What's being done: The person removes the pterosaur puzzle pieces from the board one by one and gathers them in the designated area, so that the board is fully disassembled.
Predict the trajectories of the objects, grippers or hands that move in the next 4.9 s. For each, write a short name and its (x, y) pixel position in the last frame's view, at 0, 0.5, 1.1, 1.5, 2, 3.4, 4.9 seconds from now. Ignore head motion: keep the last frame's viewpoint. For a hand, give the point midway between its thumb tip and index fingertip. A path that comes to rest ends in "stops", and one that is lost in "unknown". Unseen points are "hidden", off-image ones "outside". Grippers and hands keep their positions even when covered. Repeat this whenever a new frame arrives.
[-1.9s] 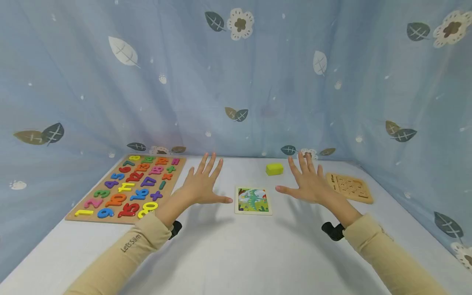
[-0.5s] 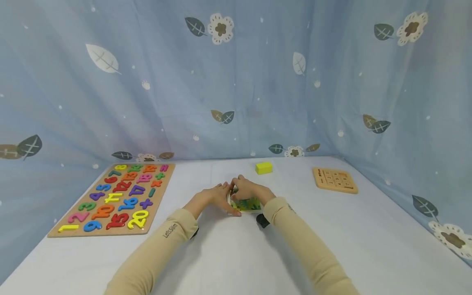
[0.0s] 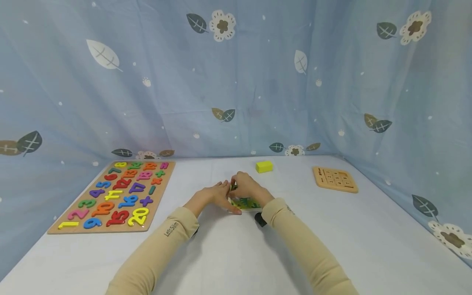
puzzle piece with dark brown and yellow patch: (234, 186) (236, 183) (253, 180) (261, 182) (268, 184) (266, 187) hidden
right hand: (228, 193) (230, 189) (248, 186) (257, 188) (264, 191) (262, 188) (238, 194)

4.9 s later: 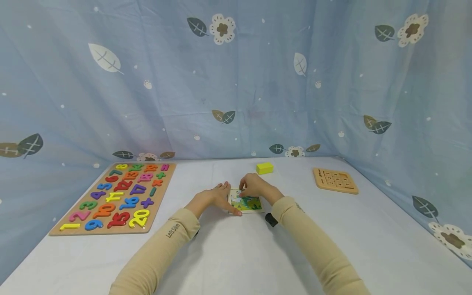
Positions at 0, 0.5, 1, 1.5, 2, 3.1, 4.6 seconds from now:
pale puzzle piece with teal pterosaur head: (243, 191) (242, 190) (242, 190) (243, 189) (244, 189) (246, 186) (272, 183)
right hand: (238, 195) (237, 194) (237, 194) (238, 194) (238, 194) (240, 190) (269, 186)

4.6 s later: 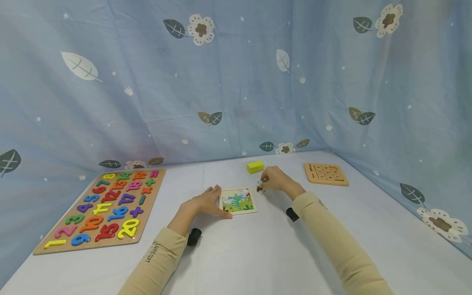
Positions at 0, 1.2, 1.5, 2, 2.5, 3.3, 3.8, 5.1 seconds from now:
pale puzzle piece with teal pterosaur head: (262, 182) (271, 187) stops
right hand: (259, 185) (271, 189) (271, 191) (268, 188) (254, 190) (241, 196) stops

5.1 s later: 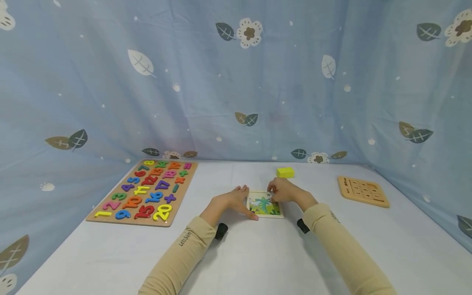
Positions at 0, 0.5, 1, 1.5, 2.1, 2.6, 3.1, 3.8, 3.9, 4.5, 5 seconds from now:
pale puzzle piece with red patch: (271, 193) (271, 193) (275, 191) (286, 191) (303, 193) (315, 194) (317, 197) stops
right hand: (268, 198) (267, 197) (270, 194) (281, 194) (299, 194) (310, 195) (315, 200) (291, 195) (285, 195) (259, 194) (249, 200)

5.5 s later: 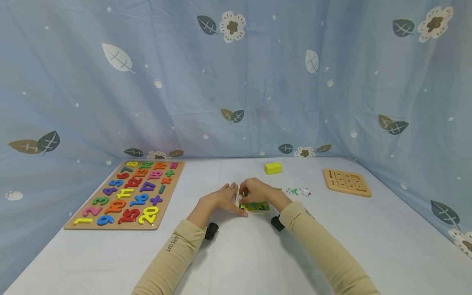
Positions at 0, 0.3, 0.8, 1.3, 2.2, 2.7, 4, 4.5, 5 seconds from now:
pale puzzle piece with wing tip and greenery: (243, 197) (242, 197) (243, 196) (243, 195) (267, 189) (277, 194) (279, 199) (281, 203) (281, 203)
right hand: (238, 202) (238, 202) (238, 202) (238, 201) (263, 191) (274, 197) (275, 200) (264, 196) (252, 197)

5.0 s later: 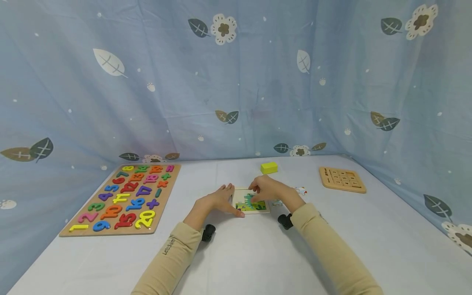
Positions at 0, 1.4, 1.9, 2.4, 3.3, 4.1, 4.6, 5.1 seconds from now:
puzzle piece with teal pterosaur body: (249, 198) (249, 196) (249, 194) (251, 193) (248, 195) (265, 190) (278, 192) (289, 196)
right hand: (248, 197) (245, 201) (244, 201) (247, 200) (243, 202) (259, 198) (274, 199) (284, 201)

